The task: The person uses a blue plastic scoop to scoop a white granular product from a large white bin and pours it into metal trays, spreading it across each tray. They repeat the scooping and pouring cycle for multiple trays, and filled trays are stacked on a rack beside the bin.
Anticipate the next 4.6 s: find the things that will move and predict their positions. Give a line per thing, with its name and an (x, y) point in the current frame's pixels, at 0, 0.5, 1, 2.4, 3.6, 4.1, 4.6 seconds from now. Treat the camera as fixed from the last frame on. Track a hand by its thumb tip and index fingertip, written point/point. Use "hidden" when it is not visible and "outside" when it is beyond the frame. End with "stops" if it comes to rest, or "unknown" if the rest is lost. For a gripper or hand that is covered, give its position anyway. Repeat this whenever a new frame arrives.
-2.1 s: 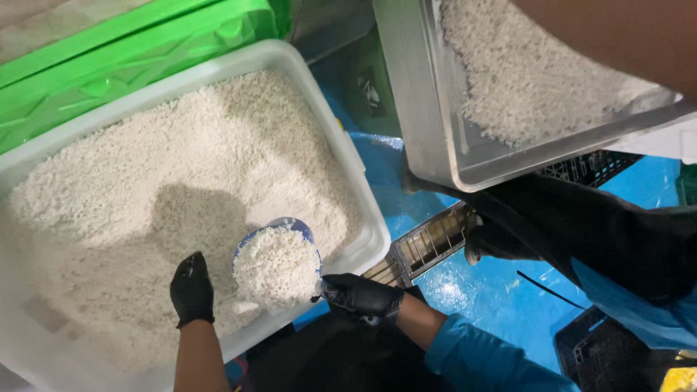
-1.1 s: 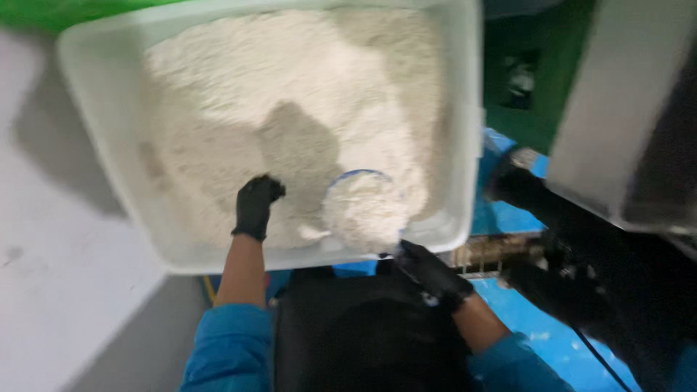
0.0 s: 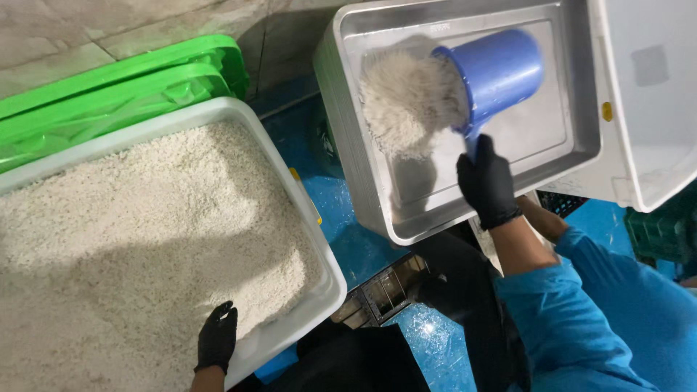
blue plastic scoop: (490, 76) (572, 52) (299, 222) (255, 310) (604, 80) (255, 202) (195, 277)
left hand: (235, 312)/(231, 304) (229, 316)/(228, 309) (110, 347)/(69, 360) (123, 331)/(122, 320) (207, 282)/(214, 273) (104, 292)/(62, 297) (96, 305)/(110, 289)
right hand: (475, 154)/(485, 138) (530, 120)/(560, 100) (322, 270)/(326, 254) (332, 347)/(321, 327) (546, 138)/(573, 113) (245, 254)/(258, 238) (199, 308)/(201, 315)

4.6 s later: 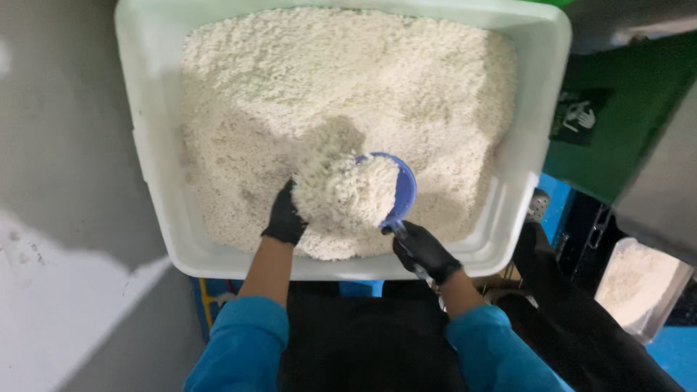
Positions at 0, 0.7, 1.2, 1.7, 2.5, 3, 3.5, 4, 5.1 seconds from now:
blue plastic scoop: (383, 191) outside outside (477, 153) (354, 126) (366, 173) (420, 217) (411, 235) outside
left hand: (295, 167)/(311, 160) (338, 178)/(341, 171) (380, 193)/(383, 192) (337, 199)/(340, 187) (268, 112)/(256, 117) (326, 162)/(317, 143) (324, 147)/(326, 147) (353, 180)/(351, 166) (365, 200)/(370, 198)
right hand: (379, 222)/(367, 226) outside/(694, 297) outside (485, 210)/(503, 183) (324, 158)/(339, 159) (398, 207)/(379, 219) (457, 263)/(439, 270) (445, 280)/(429, 280) outside

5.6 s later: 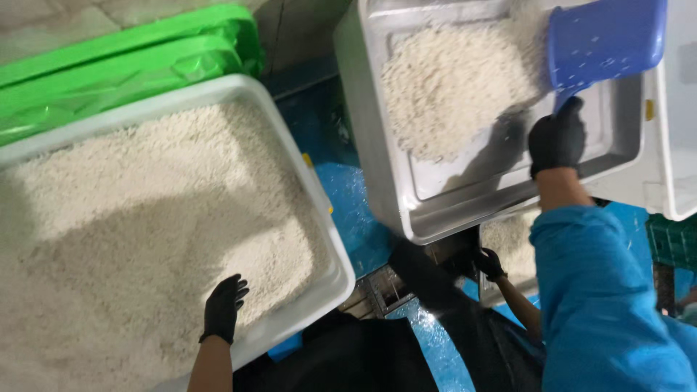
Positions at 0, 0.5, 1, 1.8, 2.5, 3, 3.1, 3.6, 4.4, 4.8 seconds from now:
blue plastic scoop: (602, 41) (465, 140) (207, 268) (167, 331) (475, 199) (580, 115) (596, 111) (414, 133) (157, 289) (194, 293)
left hand: (232, 283)/(239, 276) (119, 315)/(82, 317) (96, 310)/(81, 327) (67, 329)/(71, 310) (157, 268)/(154, 256) (236, 276)/(246, 268) (225, 267)/(234, 260) (110, 313)/(90, 315) (74, 311)/(101, 287) (114, 322)/(99, 316)
right hand: (555, 114)/(589, 93) (433, 186)/(453, 166) (198, 299)/(213, 290) (222, 351)/(221, 363) (497, 286)/(470, 262) (544, 182)/(562, 164) (557, 169)/(575, 156) (396, 209)/(411, 192) (172, 314)/(168, 323) (247, 340)/(241, 347)

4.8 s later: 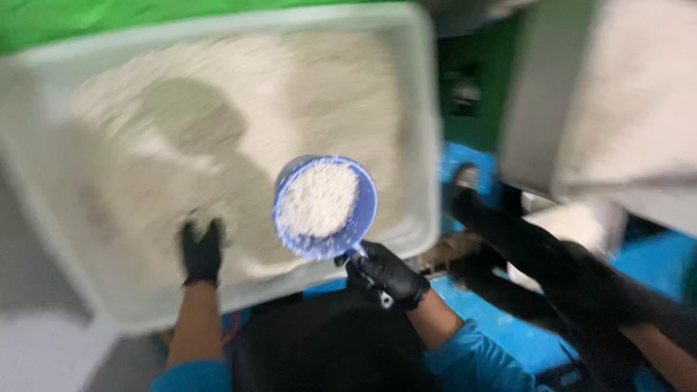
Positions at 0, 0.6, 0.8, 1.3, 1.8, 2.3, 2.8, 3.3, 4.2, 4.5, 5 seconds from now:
blue plastic scoop: (325, 207) outside outside (375, 114) (319, 168) (298, 199) (322, 215) (349, 227) outside outside outside
left hand: (216, 220)/(201, 212) (299, 215)/(289, 209) (294, 214)/(283, 210) (221, 217)/(203, 213) (182, 186)/(169, 187) (253, 193)/(254, 188) (211, 189)/(214, 189) (269, 192)/(257, 180) (294, 213)/(298, 212) (297, 212)/(292, 211) (238, 204)/(210, 195)
right hand: (370, 260)/(355, 267) (693, 202)/outside outside (383, 163)/(396, 147) (293, 193)/(309, 185) (304, 217)/(298, 232) (358, 242)/(346, 254) (395, 267)/(371, 264) (633, 131)/(651, 127) (694, 109)/outside outside

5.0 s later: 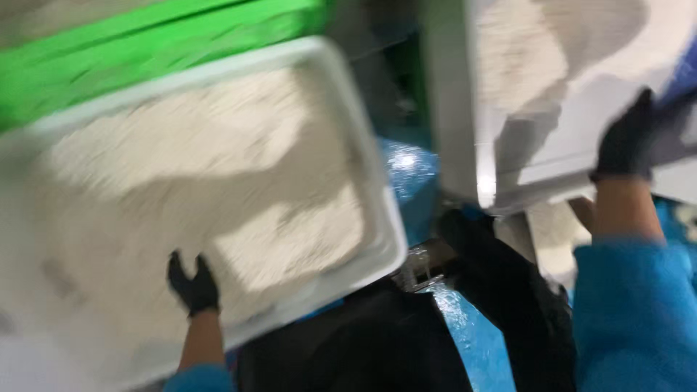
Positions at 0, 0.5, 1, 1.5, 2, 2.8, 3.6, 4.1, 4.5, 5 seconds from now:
blue plastic scoop: (684, 72) (357, 225) (266, 252) (267, 272) (512, 183) outside (251, 188) (257, 224) (353, 237) (689, 94)
left hand: (202, 250)/(174, 245) (201, 281)/(180, 290) (232, 259)/(225, 262) (161, 258)/(162, 241) (217, 230)/(224, 228) (260, 222)/(265, 215) (165, 217)/(144, 218) (174, 259)/(196, 245) (211, 250)/(211, 230) (291, 239)/(290, 234)
right hand: (636, 110)/(685, 88) (329, 260)/(337, 251) (259, 277)/(264, 292) (325, 291)/(312, 305) (555, 262)/(536, 243) (639, 141)/(677, 125) (236, 223)/(256, 213) (277, 267)/(274, 267) (408, 288)/(384, 279) (609, 184)/(637, 161)

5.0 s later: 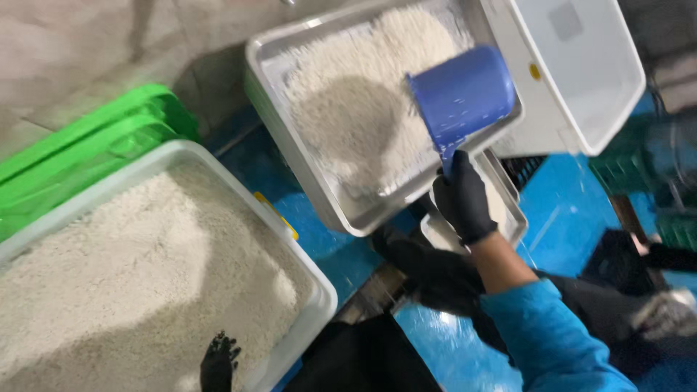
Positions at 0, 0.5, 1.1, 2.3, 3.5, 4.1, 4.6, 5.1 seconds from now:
blue plastic scoop: (462, 96) (326, 187) (105, 237) (213, 349) (336, 242) (427, 56) (451, 37) (211, 277)
left hand: (225, 329)/(226, 323) (196, 315)/(203, 305) outside (160, 355)/(149, 339) (174, 351)/(175, 341) (218, 331)/(223, 325) (153, 354)/(157, 353) (100, 376)/outside
right hand: (449, 176)/(459, 152) (313, 236)/(317, 214) (89, 285)/(113, 260) (254, 369)/(258, 380) (382, 264)/(353, 267) (414, 123)/(425, 107) (430, 88)/(457, 65) (215, 312)/(217, 290)

